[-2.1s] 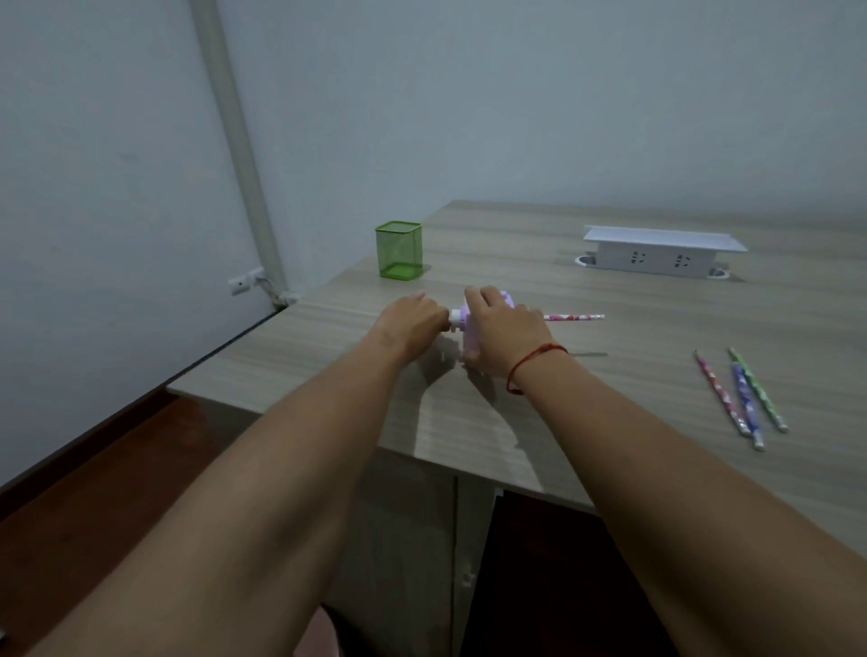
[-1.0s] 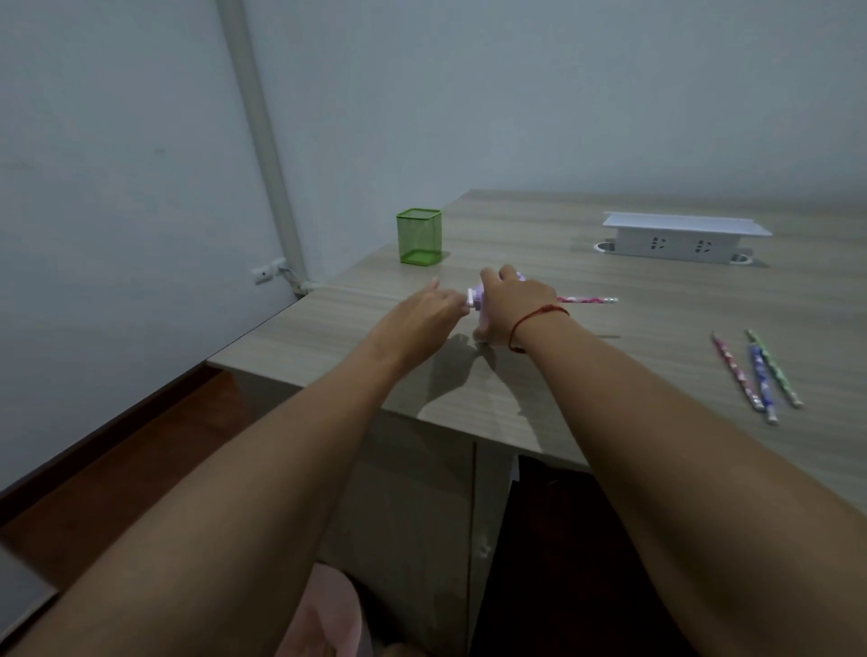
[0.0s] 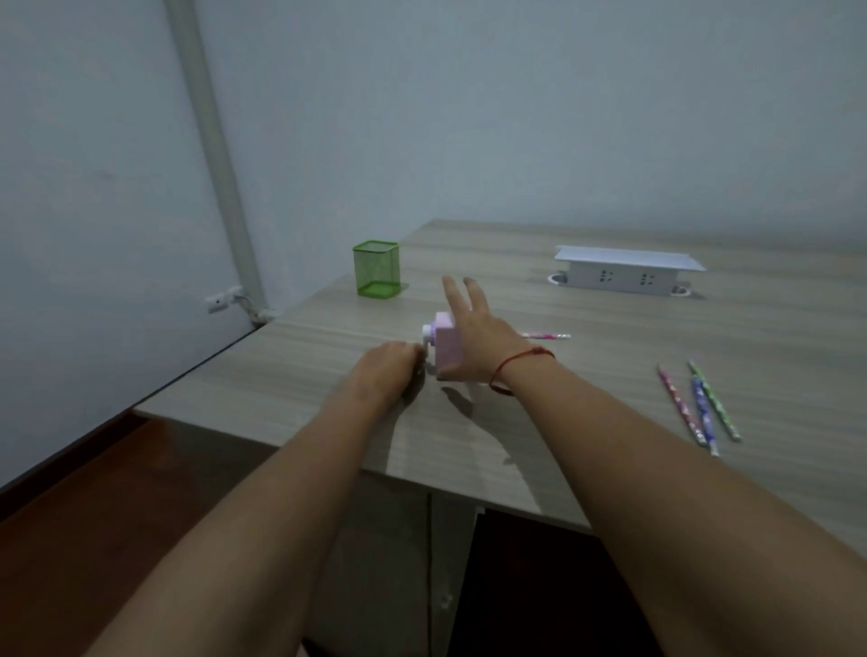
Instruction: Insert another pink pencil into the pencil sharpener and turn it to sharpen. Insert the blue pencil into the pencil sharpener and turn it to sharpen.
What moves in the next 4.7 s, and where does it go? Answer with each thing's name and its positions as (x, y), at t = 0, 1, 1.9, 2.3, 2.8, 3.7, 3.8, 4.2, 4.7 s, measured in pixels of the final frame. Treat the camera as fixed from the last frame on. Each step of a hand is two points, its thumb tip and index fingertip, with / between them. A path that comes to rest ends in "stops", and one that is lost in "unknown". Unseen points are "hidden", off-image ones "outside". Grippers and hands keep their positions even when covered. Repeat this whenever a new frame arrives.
purple crank pencil sharpener: (446, 341) (459, 341) (523, 364) (531, 365) (529, 365) (488, 374) (490, 374) (493, 373) (474, 373)
pink patterned pencil: (539, 336) (544, 347) (611, 395) (624, 418) stops
blue patterned pencil: (706, 413) (706, 413) (706, 413) (700, 394) (693, 370) (547, 373) (545, 374) (523, 367) (524, 367)
left hand: (416, 365)/(418, 367) (447, 306)/(450, 315) (506, 334)/(508, 339) (519, 333)/(513, 341) (517, 334)/(514, 339) (475, 344)/(474, 338) (476, 344)/(475, 340) (478, 337)/(476, 344) (447, 320)/(448, 308)
right hand: (441, 369)/(443, 281) (566, 335)/(555, 336) (615, 383)/(616, 373) (702, 371)/(704, 364) (683, 376)/(698, 379) (568, 362)/(551, 360) (562, 363)/(548, 363) (536, 357)/(526, 366) (540, 361)/(524, 346)

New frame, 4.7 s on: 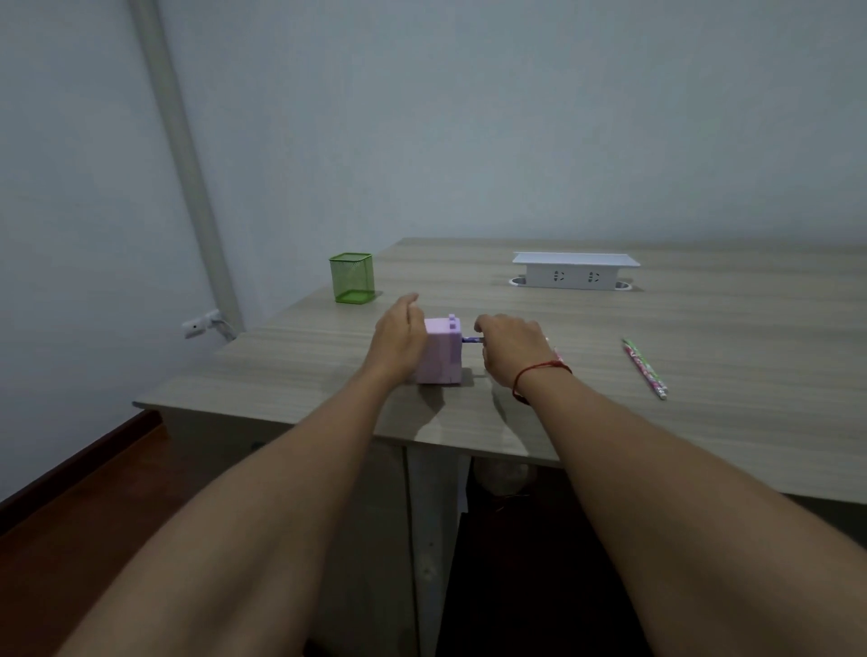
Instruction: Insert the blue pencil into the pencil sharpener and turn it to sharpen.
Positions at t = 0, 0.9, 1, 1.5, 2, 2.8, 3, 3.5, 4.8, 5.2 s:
purple crank pencil sharpener: (439, 351) (426, 351) (426, 352) (424, 348) (423, 349) (425, 346) (425, 345) stops
blue patterned pencil: (480, 340) (512, 335) stops
left hand: (413, 305)/(414, 297) (403, 368)/(402, 369) (400, 360)/(401, 356) (390, 315)/(399, 314) (396, 375)/(400, 381) (387, 334)/(394, 337) (397, 311)/(397, 319) (390, 341)/(394, 346) (395, 320)/(400, 323) (393, 325)/(398, 325)
right hand: (493, 336)/(480, 327) (422, 369)/(424, 327) (421, 379)/(422, 327) (423, 371)/(426, 324) (422, 376)/(424, 317) (422, 373)/(425, 321) (424, 367)/(426, 322) (422, 369)/(424, 324) (422, 365)/(425, 318) (420, 356)/(426, 318)

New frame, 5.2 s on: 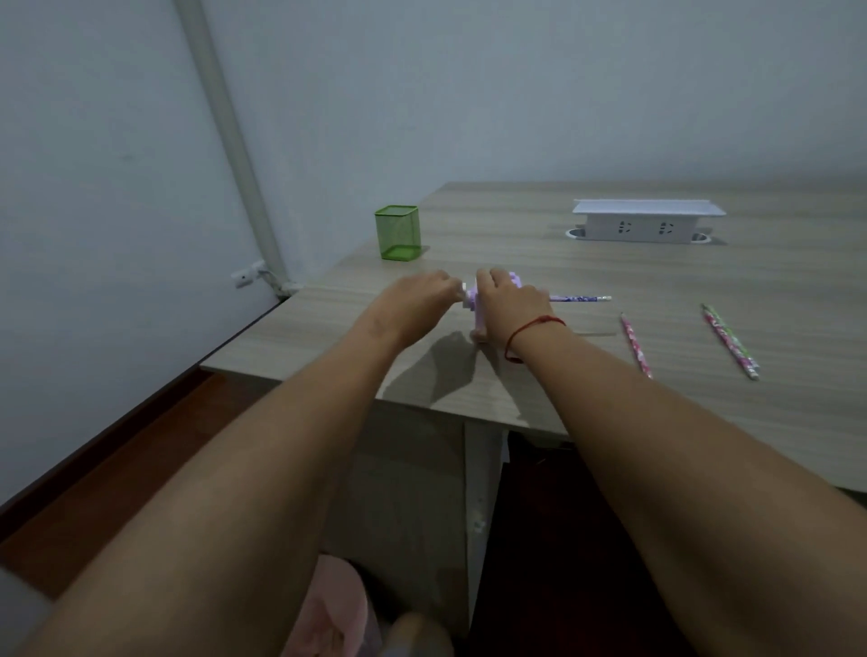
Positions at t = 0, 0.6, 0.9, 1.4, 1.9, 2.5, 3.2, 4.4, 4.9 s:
left hand: (450, 293)/(455, 292) (459, 335)/(462, 331) (459, 311)/(454, 310) (457, 266)/(449, 273) (455, 319)/(458, 315) (454, 306)/(452, 306) (455, 297)/(457, 300) (449, 289)/(445, 293) (457, 302)/(460, 302)

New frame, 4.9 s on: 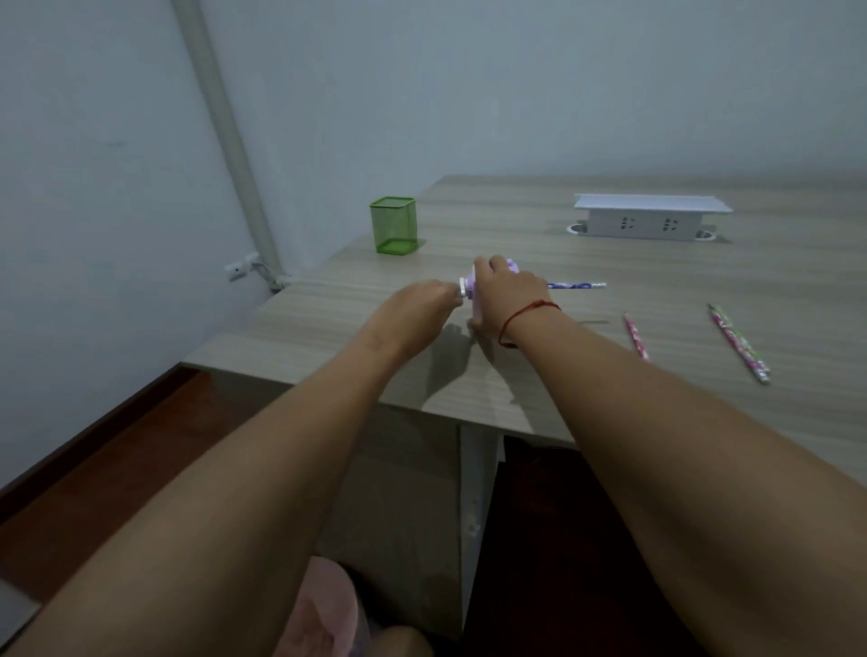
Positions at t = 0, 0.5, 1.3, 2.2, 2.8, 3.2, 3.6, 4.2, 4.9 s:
purple crank pencil sharpener: (477, 294) (477, 296) (481, 292) (480, 293) (479, 288) (480, 289) (482, 290) (476, 290) (495, 289)
blue patterned pencil: (569, 286) (569, 286) (569, 286) (569, 286) (569, 286) (569, 286) (569, 286) (569, 286) (525, 279)
left hand: (453, 298)/(456, 299) (455, 320)/(458, 322) (455, 248)/(452, 256) (461, 299)/(460, 294) (459, 307)/(466, 301) (454, 304)/(455, 303) (452, 264)/(449, 268) (455, 316)/(457, 316) (457, 273)/(459, 275)
right hand: (473, 318)/(482, 273) (471, 319)/(478, 270) (476, 308)/(482, 265) (471, 315)/(480, 262) (477, 308)/(479, 272) (469, 303)/(478, 266) (473, 313)/(479, 264) (473, 303)/(481, 268) (527, 274)/(521, 277)

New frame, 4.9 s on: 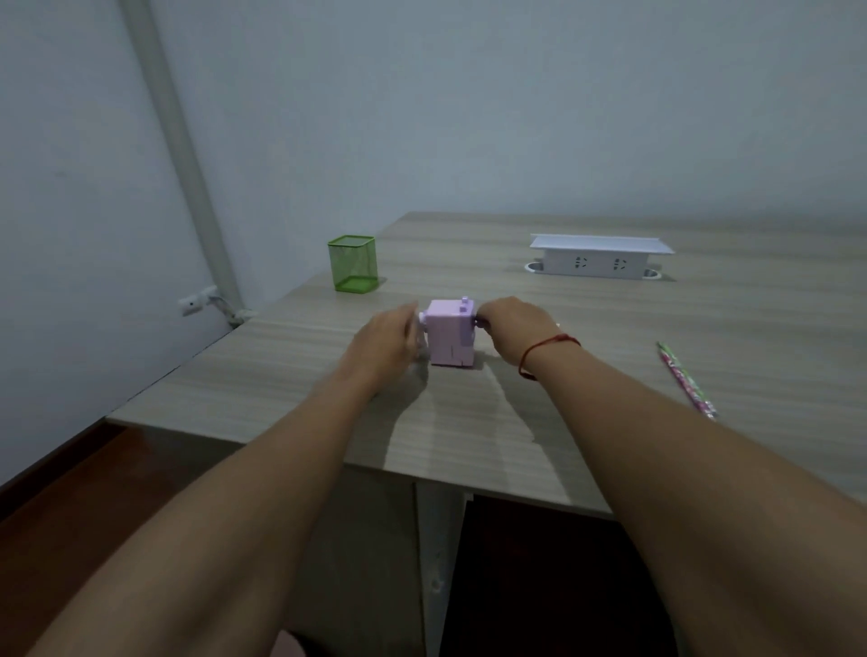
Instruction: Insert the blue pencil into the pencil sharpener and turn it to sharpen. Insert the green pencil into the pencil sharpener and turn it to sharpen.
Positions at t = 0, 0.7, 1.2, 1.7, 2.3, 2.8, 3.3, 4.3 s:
purple crank pencil sharpener: (451, 332) (463, 347) (501, 356) (512, 357) (512, 355) (513, 357) (514, 357) (483, 357)
blue patterned pencil: (481, 321) (551, 342) (577, 328) (562, 381) (592, 398) stops
green patterned pencil: (688, 377) (688, 377) (688, 377) (688, 377) (675, 361) (625, 362) (572, 346) (561, 347)
pink patterned pencil: (684, 382) (684, 382) (684, 382) (684, 382) (661, 399) (639, 414) (624, 411) (582, 401)
left hand: (413, 316)/(416, 318) (458, 326)/(458, 321) (487, 324)/(491, 328) (500, 321)/(501, 328) (497, 320)/(501, 328) (498, 320)/(503, 329) (499, 320)/(502, 328) (473, 319)/(478, 331)
right hand: (482, 316)/(478, 319) (572, 331)/(559, 326) (579, 336)/(582, 327) (565, 363)/(571, 354) (699, 376)/(692, 369) (635, 374)/(636, 367) (582, 357)/(583, 354) (583, 346)/(568, 348)

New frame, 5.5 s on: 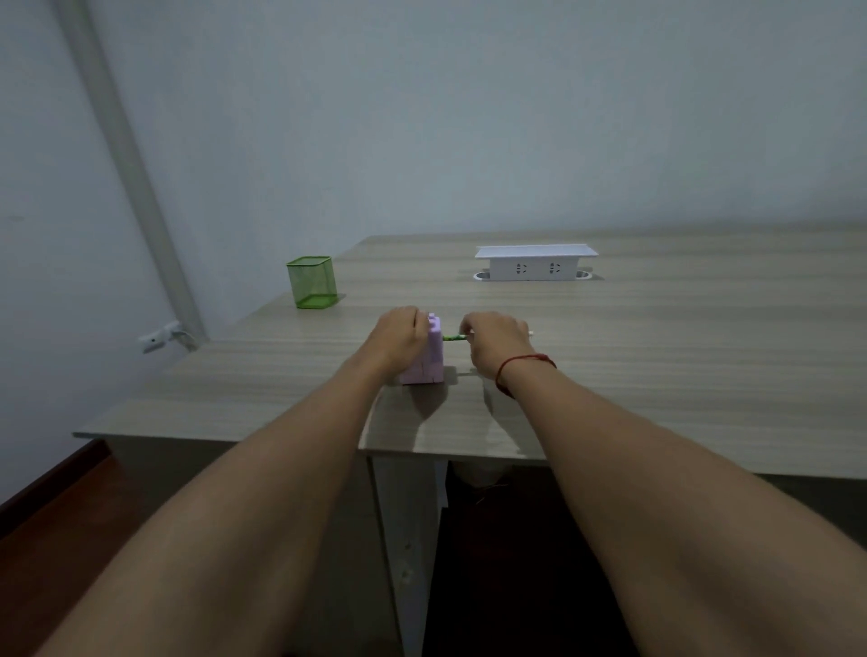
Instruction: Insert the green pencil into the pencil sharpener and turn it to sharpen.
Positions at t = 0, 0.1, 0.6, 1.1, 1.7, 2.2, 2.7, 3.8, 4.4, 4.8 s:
purple crank pencil sharpener: (428, 351) (424, 349) (408, 351) (407, 349) (403, 347) (401, 342) stops
green patterned pencil: (463, 337) (457, 336) (488, 329) stops
left hand: (419, 309)/(422, 326) (414, 302)/(418, 324) (387, 362)/(392, 375) (377, 360)/(381, 357) (360, 317)/(366, 321) (376, 345)/(378, 344) (375, 375)/(381, 369) (379, 372)/(381, 367) (375, 301)/(373, 305) (379, 368)/(380, 365)
right hand: (478, 331)/(461, 325) (473, 329)/(449, 306) (409, 370)/(402, 316) (399, 382)/(400, 322) (401, 370)/(401, 320) (404, 355)/(406, 316) (392, 367)/(397, 321) (396, 348)/(401, 316) (402, 353)/(403, 313) (398, 360)/(397, 318)

